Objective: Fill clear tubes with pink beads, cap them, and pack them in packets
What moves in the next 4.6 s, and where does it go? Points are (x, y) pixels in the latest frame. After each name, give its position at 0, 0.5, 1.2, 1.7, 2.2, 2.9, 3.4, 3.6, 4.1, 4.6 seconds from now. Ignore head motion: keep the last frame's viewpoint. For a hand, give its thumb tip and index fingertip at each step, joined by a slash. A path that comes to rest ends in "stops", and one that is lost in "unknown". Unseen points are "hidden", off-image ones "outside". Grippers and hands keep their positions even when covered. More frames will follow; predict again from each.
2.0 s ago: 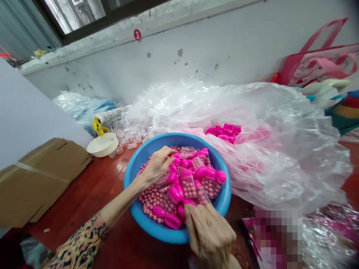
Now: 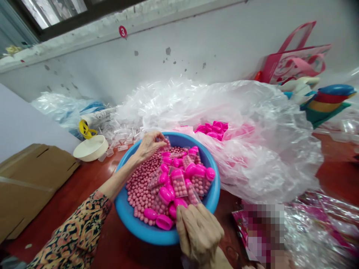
clear tube of pink beads: hidden (157, 161) (139, 167) outside outside outside outside outside outside hidden
pink flip-top cap: (158, 218) (158, 218) (158, 218) (158, 218) (158, 218) (156, 215) (169, 233) (172, 245) outside outside
right hand: (181, 212)/(178, 209) (181, 212)/(177, 210) (186, 222)/(183, 230) outside (189, 259)/(187, 267) (164, 215)/(166, 227) (173, 241)/(170, 244) unknown

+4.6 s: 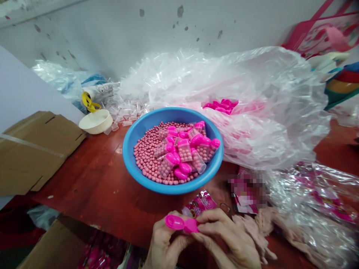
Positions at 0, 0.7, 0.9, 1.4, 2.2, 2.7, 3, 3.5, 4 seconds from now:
pink flip-top cap: (182, 223) (182, 214) (179, 215) (162, 223) (164, 227) (161, 225) (164, 218) (171, 220) (173, 221)
left hand: (193, 236)/(194, 223) (188, 224)/(192, 220) (185, 221)/(189, 217) (169, 222)/(176, 216) (166, 222)/(174, 219) (167, 219)/(174, 222) (166, 214)/(170, 213) (178, 244)/(176, 216) (175, 232)/(179, 217)
right hand: (199, 233)/(198, 234) (192, 218)/(195, 231) (191, 218)/(184, 213) (181, 236)/(170, 220) (179, 233)/(178, 206) (169, 222)/(164, 210) (172, 222)/(169, 211) (171, 238)/(170, 221) (174, 226)/(173, 223)

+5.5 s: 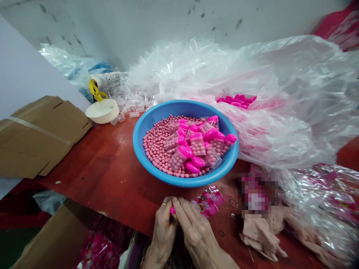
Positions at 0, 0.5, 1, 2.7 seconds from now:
clear tube of pink beads: hidden (174, 222) (173, 233) (154, 178)
pink flip-top cap: (173, 211) (178, 207) (178, 218) (151, 170)
left hand: (178, 208)/(183, 207) (182, 210)/(178, 195) (187, 227)/(182, 205) (167, 163)/(165, 158)
right hand: (186, 216)/(171, 201) (187, 218)/(183, 198) (185, 243)/(188, 206) (199, 213)/(200, 184)

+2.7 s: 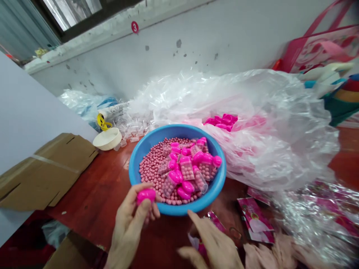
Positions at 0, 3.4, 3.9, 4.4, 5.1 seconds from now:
clear tube of pink beads: (147, 207) (159, 181) stops
pink flip-top cap: (146, 197) (160, 191) stops
pink flip-top cap: hidden hidden (218, 107) (182, 140) (155, 154)
small bunch of pink flip-top caps: hidden hidden hidden (198, 151) (153, 169)
right hand: (185, 246)/(187, 213) (213, 130)/(215, 126) (223, 108)/(226, 112) (190, 143)/(196, 148) (160, 163)/(169, 166)

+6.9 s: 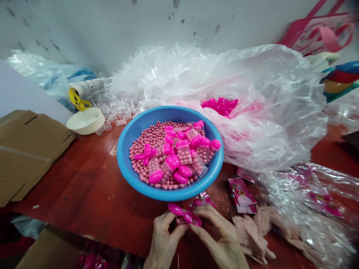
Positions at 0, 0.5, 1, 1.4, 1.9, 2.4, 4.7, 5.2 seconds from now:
clear tube of pink beads: (181, 220) (183, 220) (179, 219) (182, 220) (186, 223) (181, 219) (175, 207) (170, 207)
pink flip-top cap: (185, 214) (223, 226) (191, 216) (198, 220) (199, 215) (185, 217) (211, 221) (211, 221)
left hand: (186, 222)/(188, 221) (186, 225)/(190, 218) (184, 225)/(185, 221) (188, 228)/(187, 219) (190, 228)/(192, 217) (180, 223)/(188, 212) (177, 208)/(177, 205) (173, 210)/(174, 211)
right hand: (194, 224)/(193, 218) (226, 229)/(221, 220) (186, 213)/(180, 213) (193, 209)/(188, 205) (193, 204)/(189, 205) (186, 214)/(177, 211) unknown

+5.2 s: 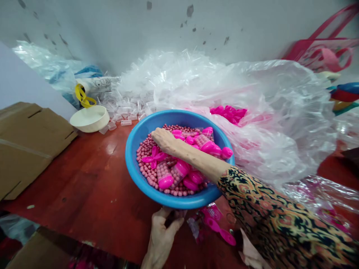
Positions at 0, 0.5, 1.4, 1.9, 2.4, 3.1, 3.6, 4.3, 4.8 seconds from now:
clear tube of pink beads: (177, 214) (182, 223) (191, 232) (194, 236) (193, 239) (185, 224) (185, 229) (182, 239) (181, 240)
pink flip-top cap: (220, 231) (220, 231) hidden hidden hidden (223, 230) (210, 225) (186, 234) (183, 235)
small pink bead: hidden (194, 201) (210, 233) hidden hidden hidden hidden hidden hidden
left hand: (181, 217)/(182, 219) (188, 231)/(189, 221) (188, 235)/(197, 227) (193, 243)/(203, 230) (203, 244)/(208, 233) (186, 230)/(189, 220) (183, 232)/(187, 224) (181, 234)/(189, 228) (182, 239)/(188, 228)
right hand: (150, 143)/(150, 140) (188, 183)/(184, 181) (210, 236)/(203, 230) (206, 244)/(195, 234) (204, 241)/(198, 231) (229, 220)/(223, 220) (215, 227)/(208, 221) (189, 236)/(185, 230) (189, 230)/(184, 231)

